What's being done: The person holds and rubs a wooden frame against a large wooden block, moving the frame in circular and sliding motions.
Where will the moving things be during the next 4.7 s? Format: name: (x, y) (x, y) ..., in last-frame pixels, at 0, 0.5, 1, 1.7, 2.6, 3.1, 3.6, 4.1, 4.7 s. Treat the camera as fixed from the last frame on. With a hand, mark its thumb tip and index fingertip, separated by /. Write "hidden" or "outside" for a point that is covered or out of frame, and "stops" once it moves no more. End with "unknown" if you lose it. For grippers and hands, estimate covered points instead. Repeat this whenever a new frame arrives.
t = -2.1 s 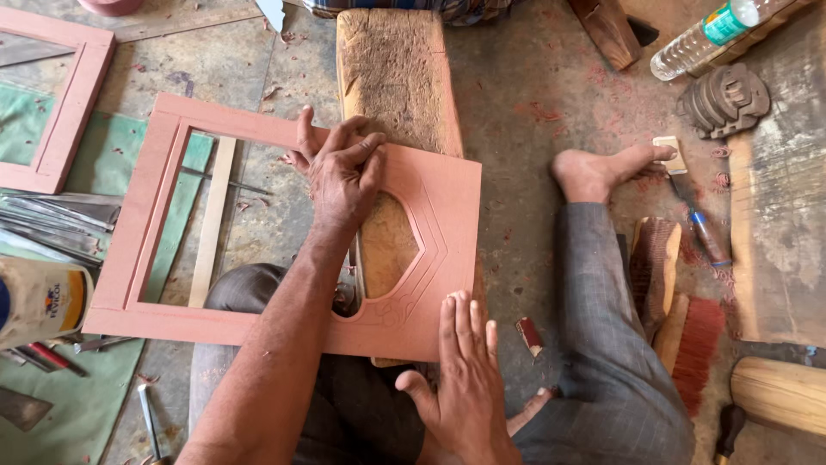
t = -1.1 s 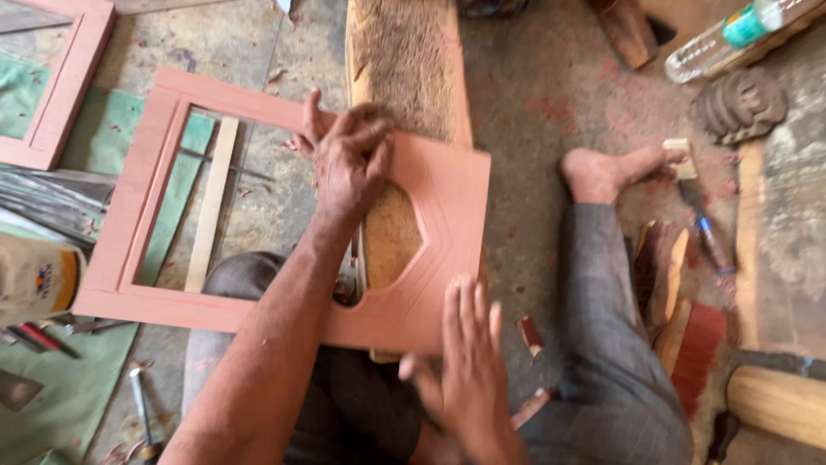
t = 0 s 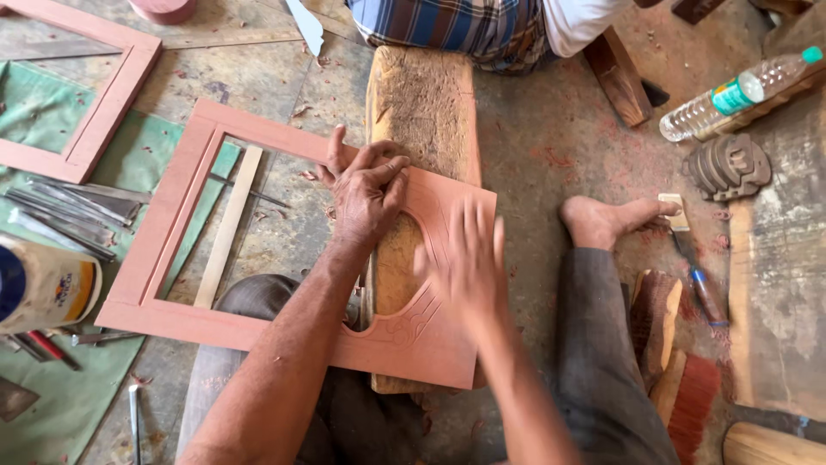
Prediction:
pink carved wooden frame with arch: (423, 294) (443, 287) (401, 330) (382, 328) (378, 328) (382, 328) (386, 325) (388, 327) (405, 315)
left hand: (406, 176)/(409, 164) (407, 177)/(408, 166) (426, 217)/(432, 207) (422, 222)/(434, 215) (418, 223)/(428, 216) (415, 221)/(426, 213) (424, 219)/(434, 212) (424, 222)/(433, 212) (430, 207)/(436, 199)
right hand: (420, 246)/(463, 196) (421, 217)/(459, 168) (416, 323)/(444, 251) (418, 326)/(440, 251) (440, 379)/(451, 289) (431, 357)/(447, 273) (422, 321)/(435, 240) (395, 334)/(435, 259) (367, 406)/(421, 323)

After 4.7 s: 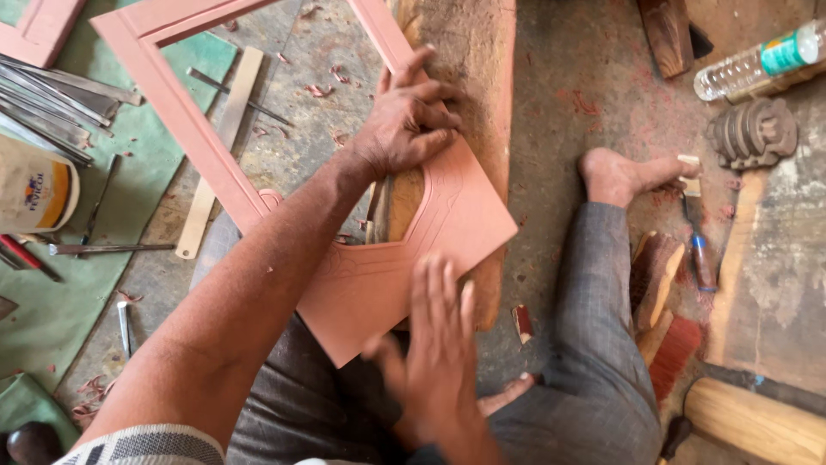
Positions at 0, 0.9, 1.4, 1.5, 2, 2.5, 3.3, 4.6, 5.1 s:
pink carved wooden frame with arch: (408, 253) (387, 255) (385, 259) (384, 257) (383, 253) (424, 243) (468, 177) (462, 195) (459, 196)
small piece of sandpaper: hidden (457, 178) hidden hidden hidden hidden (498, 267) (486, 263) hidden
left hand: (449, 139)/(457, 131) (445, 152)/(460, 146) (446, 155)/(460, 147) (439, 153)/(457, 148) (441, 146)/(454, 142) (463, 133)/(461, 114) (413, 159)/(399, 117) (464, 123)/(424, 76) (460, 126)/(424, 77)
right hand: (364, 341)/(427, 264) (432, 285)/(464, 195) (445, 318)/(471, 223) (442, 311)/(466, 220) (419, 245)/(458, 168) (416, 288)/(465, 223) (445, 335)/(492, 271) (455, 333)/(479, 259) (455, 323)/(480, 256)

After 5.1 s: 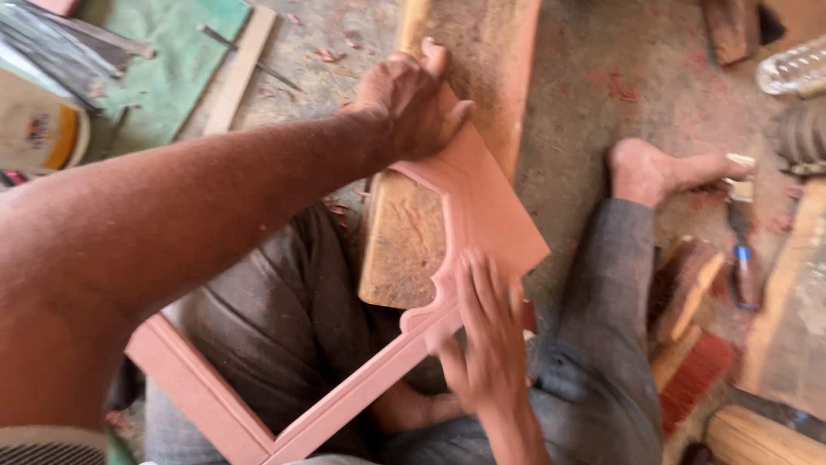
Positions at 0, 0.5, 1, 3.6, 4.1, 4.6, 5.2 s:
pink carved wooden frame with arch: (457, 187) (457, 188) (451, 177) (451, 179) (450, 172) (453, 178) (458, 186)
small piece of sandpaper: hidden hidden hidden hidden hidden (453, 234) (451, 308)
left hand: (462, 111)/(427, 54) (464, 107)/(425, 45) (464, 106)/(421, 48) (462, 92)/(440, 37) (455, 89)/(437, 31) unknown
right hand: (427, 327)/(466, 257) (425, 277)/(461, 212) (431, 246)/(461, 186) (392, 339)/(436, 267) (394, 359)/(439, 280) (402, 308)/(447, 244) (398, 369)/(453, 296)

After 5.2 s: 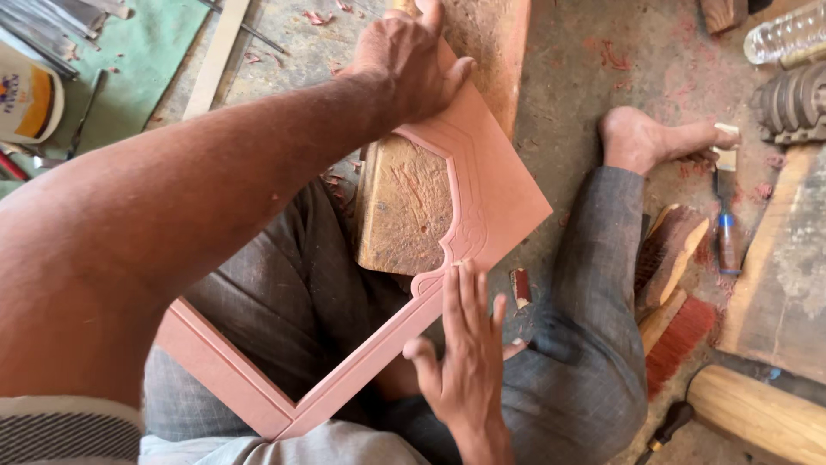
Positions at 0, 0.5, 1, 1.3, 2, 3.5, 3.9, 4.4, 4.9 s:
pink carved wooden frame with arch: (462, 150) (469, 147) (475, 84) (442, 136) (446, 148) (443, 156) (439, 152) (448, 155) (444, 136)
small piece of sandpaper: (461, 264) (483, 254) (505, 245) (518, 239) hidden hidden hidden hidden (485, 183)
left hand: (467, 55)/(434, 2) (469, 56)/outside (473, 1)/outside (415, 56)/(360, 8) (424, 85)/(420, 45) (425, 94)/(418, 51) (422, 94)/(416, 49) (424, 95)/(412, 26) (408, 63)/outside
right hand: (411, 320)/(462, 253) (423, 292)/(489, 239) (469, 232)/(528, 191) (450, 298)/(513, 240) (470, 254)/(525, 202) (463, 189)/(520, 138) (457, 196)/(499, 134) (463, 251)/(494, 166) (427, 261)/(476, 190)

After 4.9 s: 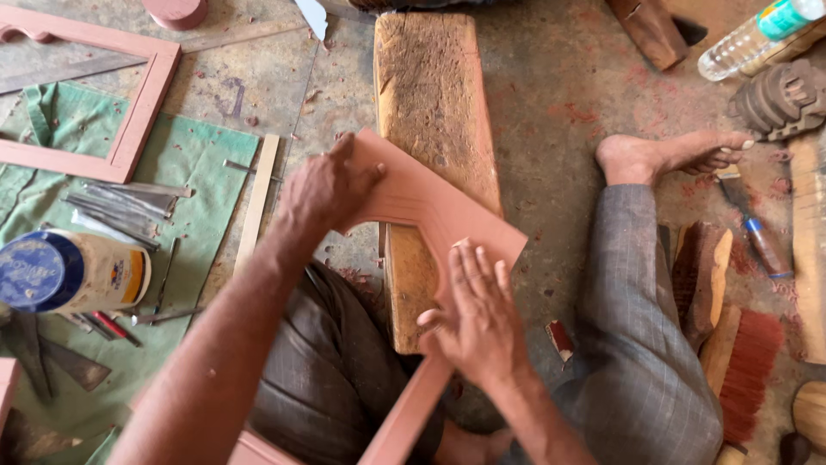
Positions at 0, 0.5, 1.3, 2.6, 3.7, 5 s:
pink carved wooden frame with arch: (427, 214) (429, 274) (433, 278) (433, 284) (428, 234) (400, 201)
small piece of sandpaper: (462, 243) (471, 261) (486, 294) hidden (476, 278) hidden
left hand: (381, 172)/(345, 137) (394, 218)/(370, 169) (388, 222)/(366, 178) (398, 226)/(378, 178) (379, 184)/(346, 145) (430, 205)/(430, 165)
right hand: (426, 318)/(460, 250) (447, 361)/(460, 272) (459, 378)/(478, 293) (430, 363)/(456, 280) (412, 346)/(470, 275) (430, 253)/(485, 201)

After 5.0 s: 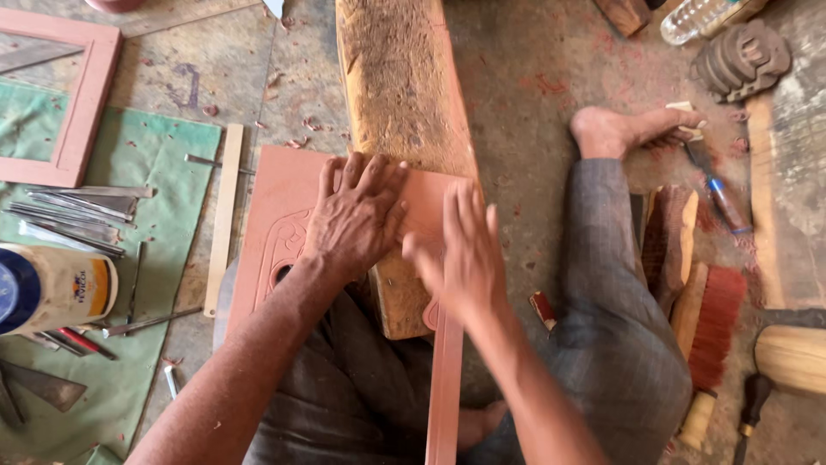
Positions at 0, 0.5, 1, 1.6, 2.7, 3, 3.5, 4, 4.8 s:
pink carved wooden frame with arch: (374, 200) (372, 199) (367, 189) (365, 222) (376, 214) (371, 212) (375, 217) stops
left hand: (406, 203)/(402, 162) (405, 200)/(400, 159) (399, 187)/(390, 155) (393, 222)/(391, 182) (396, 209)/(389, 182) (396, 207)/(391, 168) (398, 216)/(394, 175) stops
right hand: (410, 252)/(459, 195) (414, 229)/(466, 179) (456, 222)/(458, 186) (473, 398)/(474, 349) (471, 413)/(476, 358) (444, 241)/(453, 200) (456, 275)/(465, 230) (477, 385)/(483, 329) (426, 213)/(442, 165)

